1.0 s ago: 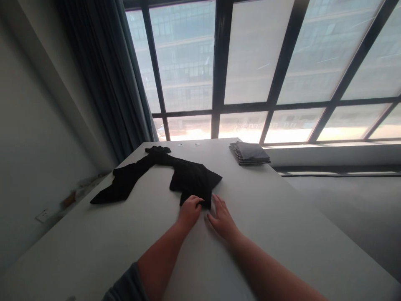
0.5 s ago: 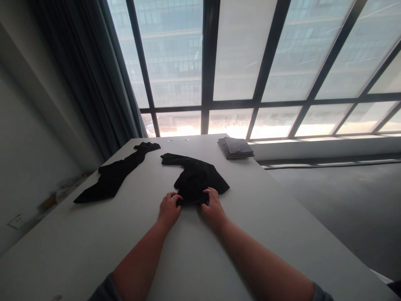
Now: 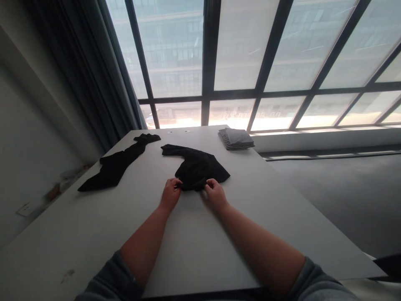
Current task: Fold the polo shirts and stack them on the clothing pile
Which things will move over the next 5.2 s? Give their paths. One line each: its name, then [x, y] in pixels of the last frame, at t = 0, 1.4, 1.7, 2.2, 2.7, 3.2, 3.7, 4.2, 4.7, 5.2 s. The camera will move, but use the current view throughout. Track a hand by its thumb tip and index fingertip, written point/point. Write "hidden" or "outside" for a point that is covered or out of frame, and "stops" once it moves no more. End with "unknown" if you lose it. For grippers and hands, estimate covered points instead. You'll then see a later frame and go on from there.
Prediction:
left hand: [179, 188]/[182, 184] [195, 187]/[196, 186] [189, 185]/[188, 190] [196, 193]/[191, 182] [192, 188]/[191, 188] [183, 192]/[182, 193] [186, 187]/[185, 195] [180, 184]/[181, 191] [189, 197]/[190, 192] [181, 186]/[181, 186]
right hand: [205, 185]/[205, 185] [207, 180]/[206, 180] [206, 177]/[205, 183] [203, 178]/[204, 183] [199, 183]/[203, 182] [203, 187]/[197, 184] [200, 189]/[201, 183] [200, 192]/[201, 188] [204, 184]/[200, 182] [207, 182]/[207, 179]

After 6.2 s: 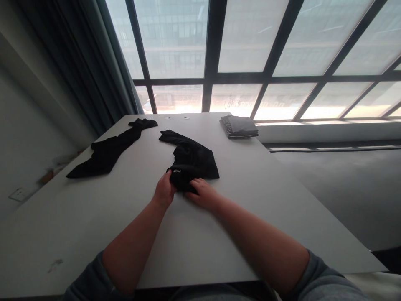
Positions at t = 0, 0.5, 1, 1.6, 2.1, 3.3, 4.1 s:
left hand: [171, 170]/[175, 170] [177, 171]/[175, 162] [191, 183]/[189, 187] [190, 181]/[184, 190] [179, 173]/[178, 180] [195, 190]/[190, 187] [180, 184]/[180, 176]
right hand: [186, 195]/[187, 189] [194, 180]/[192, 180] [200, 174]/[207, 185] [198, 175]/[206, 185] [195, 179]/[201, 184] [196, 176]/[201, 184] [191, 184]/[197, 185]

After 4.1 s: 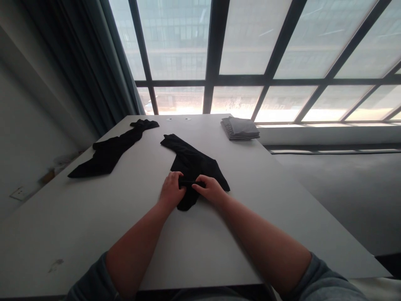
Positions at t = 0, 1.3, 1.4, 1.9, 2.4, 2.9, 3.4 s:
left hand: [181, 185]/[182, 177] [181, 179]/[178, 173] [181, 179]/[179, 173] [179, 179]/[173, 165] [192, 186]/[193, 178] [187, 184]/[189, 183] [180, 179]/[179, 180]
right hand: [192, 185]/[198, 186] [199, 184]/[198, 178] [201, 179]/[202, 174] [198, 179]/[192, 183] [202, 176]/[200, 167] [212, 173]/[211, 172] [207, 179]/[209, 177]

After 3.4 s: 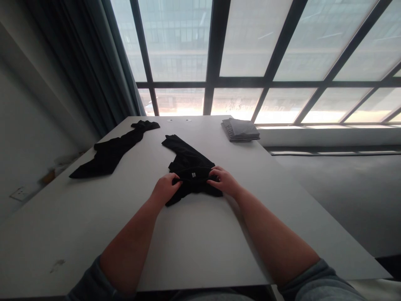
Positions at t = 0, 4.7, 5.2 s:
black polo shirt with striped sleeve: [193, 169] hidden [101, 130]
right hand: [208, 181]/[209, 178] outside [109, 131]/[125, 112]

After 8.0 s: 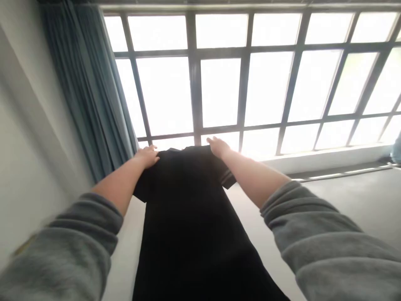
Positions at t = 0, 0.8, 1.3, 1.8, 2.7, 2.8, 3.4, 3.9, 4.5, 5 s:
black polo shirt with striped sleeve: [188, 222] [195, 234] stops
right hand: [211, 152]/[207, 145] [221, 183]/[221, 183] [231, 181]/[233, 177] [232, 175]/[232, 173] [232, 185]/[231, 185] [236, 187]/[235, 187] [221, 187]/[226, 182] [220, 184]/[222, 178] [222, 185]/[221, 181] [228, 236]/[220, 219]

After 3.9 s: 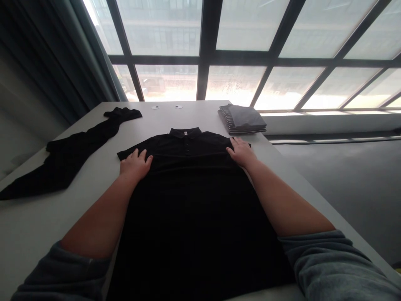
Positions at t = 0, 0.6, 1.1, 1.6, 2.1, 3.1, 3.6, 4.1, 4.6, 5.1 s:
black polo shirt with striped sleeve: [192, 199] [192, 203] [191, 211] [190, 222] [189, 220] [198, 208] [197, 207] [197, 202] stops
left hand: [152, 156]/[146, 150] [153, 164]/[152, 155] [160, 240]/[167, 216] [153, 256]/[163, 227] [192, 193]/[192, 178] [179, 166]/[175, 157] [168, 148]/[160, 143] [164, 146]/[156, 142] unknown
right hand: [226, 149]/[230, 141] [231, 151]/[230, 146] [231, 217]/[223, 195] [230, 241]/[222, 211] [205, 221]/[198, 216] [224, 156]/[227, 149] [224, 156]/[227, 149] [224, 149]/[229, 145] [224, 146]/[228, 140] [231, 144]/[238, 139]

